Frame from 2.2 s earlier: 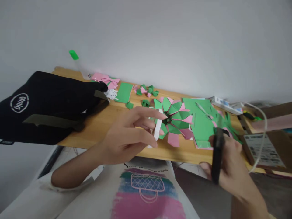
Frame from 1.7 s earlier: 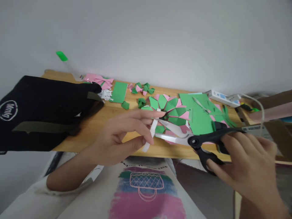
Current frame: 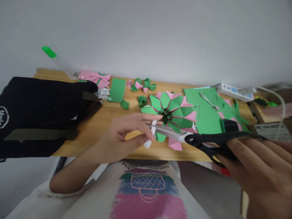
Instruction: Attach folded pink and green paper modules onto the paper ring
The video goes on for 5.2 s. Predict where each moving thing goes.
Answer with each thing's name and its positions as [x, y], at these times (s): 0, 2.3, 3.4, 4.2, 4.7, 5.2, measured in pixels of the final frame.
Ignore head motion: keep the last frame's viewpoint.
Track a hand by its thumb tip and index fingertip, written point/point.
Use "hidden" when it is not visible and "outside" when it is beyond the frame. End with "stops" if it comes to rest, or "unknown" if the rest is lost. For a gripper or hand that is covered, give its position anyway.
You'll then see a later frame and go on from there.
black-handled scissors: [196, 140] [222, 123] [218, 124] [229, 123] [194, 69] [167, 72]
white tape roll: [151, 134] [119, 125] [119, 125] [136, 122] [160, 121] [151, 112]
left hand: [151, 136]/[156, 144] [107, 91]/[105, 88] [110, 91]/[106, 91] [127, 136]/[128, 129] [137, 134]/[148, 144] [146, 131]/[144, 105]
right hand: [217, 159]/[220, 146] [227, 136]/[232, 141] [226, 137]/[233, 142] [213, 132]/[217, 137] [165, 96]/[168, 105] [149, 96]/[150, 117]

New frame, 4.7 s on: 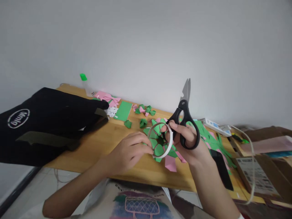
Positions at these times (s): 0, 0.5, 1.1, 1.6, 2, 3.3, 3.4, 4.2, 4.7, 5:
black-handled scissors: [184, 111] [170, 109] [180, 110] [179, 139] [179, 152] [200, 143] [199, 144] [195, 147] stops
white tape roll: [161, 140] [156, 132] [145, 141] [135, 133] [140, 137] [121, 132] [112, 132] [106, 134] stops
small white piece of tape: hidden hidden hidden hidden hidden hidden hidden [164, 148] [169, 153] [179, 154]
left hand: [144, 148]/[152, 157] [151, 145]/[154, 126] [136, 142]/[138, 129] [135, 134]/[140, 123] [141, 139]/[148, 128] [123, 136]/[129, 129] [116, 135]/[123, 128] [155, 152]/[162, 148] [166, 161]/[172, 149] [156, 150]/[165, 138]
right hand: [169, 122]/[169, 128] [159, 120]/[158, 134] [186, 119]/[175, 134] unknown

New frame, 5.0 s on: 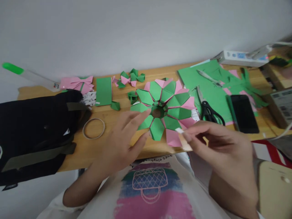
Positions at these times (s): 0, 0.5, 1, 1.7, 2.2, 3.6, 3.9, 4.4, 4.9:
green and pink paper ring: [160, 110] [160, 110] [160, 110] [160, 110] [160, 110] [161, 111] [162, 110] [165, 108] [165, 109]
small white piece of tape: [180, 131] [206, 111] [194, 112] [179, 115] [188, 112] [178, 103] [186, 108] [187, 118] [187, 119]
left hand: [147, 133]/[154, 115] [149, 147]/[146, 144] [152, 135]/[156, 130] [151, 133]/[157, 126] [152, 134]/[157, 129] [167, 134]/[166, 133] [160, 126]/[164, 127] [167, 124]/[172, 124] [167, 134]/[171, 131]
right hand: [183, 135]/[185, 137] [199, 132]/[209, 113] [193, 137]/[197, 114] [178, 137]/[177, 112] [180, 138]/[189, 112] [178, 129]/[177, 103] [182, 138]/[188, 109] [185, 140]/[189, 116] [182, 139]/[186, 116]

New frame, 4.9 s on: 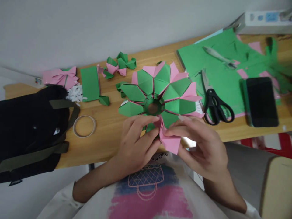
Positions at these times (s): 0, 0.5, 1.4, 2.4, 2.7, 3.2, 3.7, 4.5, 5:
green and pink paper ring: [155, 105] [154, 105] [155, 105] [151, 107] [153, 106] [154, 106] [154, 106] [153, 108] [149, 110]
small white piece of tape: [182, 118] [182, 117] [189, 115] [182, 122] [184, 127] [195, 122] [195, 123] [196, 117] [193, 123]
left hand: [158, 135]/[162, 131] [158, 133]/[165, 131] [155, 131]/[164, 133] [158, 133]/[163, 140] [160, 130]/[165, 133] [167, 132]/[166, 134] [163, 130]/[166, 135] [162, 144]/[158, 132] [158, 137]/[156, 134]
right hand: [176, 141]/[177, 117] [176, 141]/[178, 116] [178, 136]/[186, 110] [182, 137]/[183, 120] [182, 138]/[182, 123] [186, 138]/[193, 116] [185, 139]/[192, 120] [184, 139]/[190, 118] [184, 142]/[188, 127]

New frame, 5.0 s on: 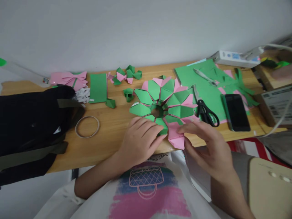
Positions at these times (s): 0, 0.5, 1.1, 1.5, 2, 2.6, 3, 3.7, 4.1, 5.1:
green and pink paper ring: [159, 109] [162, 108] [167, 107] [167, 107] [167, 105] [164, 106] [163, 106] [161, 109] [165, 106] [166, 107]
small white piece of tape: [193, 120] [192, 120] [186, 121] [186, 121] [188, 117] [189, 116] [190, 118] [194, 107] [199, 109] [237, 119]
left hand: [165, 132]/[162, 131] [161, 134]/[164, 132] [167, 118]/[162, 123] [164, 122]/[161, 122] [168, 120]/[167, 121] [160, 126]/[162, 120] [162, 127]/[164, 123] [171, 149]/[173, 146] [176, 124]/[180, 127] [186, 128]/[193, 128]
right hand: [184, 138]/[191, 118] [185, 137]/[192, 119] [185, 138]/[191, 119] [184, 137]/[191, 118] [185, 136]/[193, 114] [184, 133]/[192, 111] [184, 137]/[194, 114] [183, 135]/[193, 109] [194, 131]/[198, 109] [194, 138]/[234, 116]

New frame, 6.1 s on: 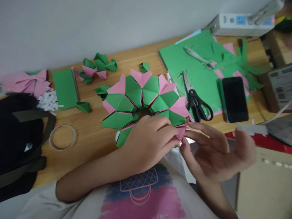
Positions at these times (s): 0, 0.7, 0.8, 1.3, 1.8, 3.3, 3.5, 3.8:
green and pink paper ring: [144, 111] [144, 112] [144, 112] [142, 112] [142, 112] [143, 117] stops
small white piece of tape: [251, 130] [239, 123] [232, 122] [221, 121] [221, 118] [210, 118] stops
left hand: [180, 138]/[176, 137] [173, 131]/[174, 134] [172, 132]/[174, 136] [170, 132]/[172, 137] [171, 131]/[170, 132] [169, 143]/[171, 152] [173, 141]/[174, 152] [175, 142]/[175, 153]
right hand: [180, 144]/[241, 132] [180, 144]/[238, 128] [179, 144]/[234, 127] [177, 144]/[220, 125] [175, 142]/[218, 122] [177, 143]/[209, 123] stops

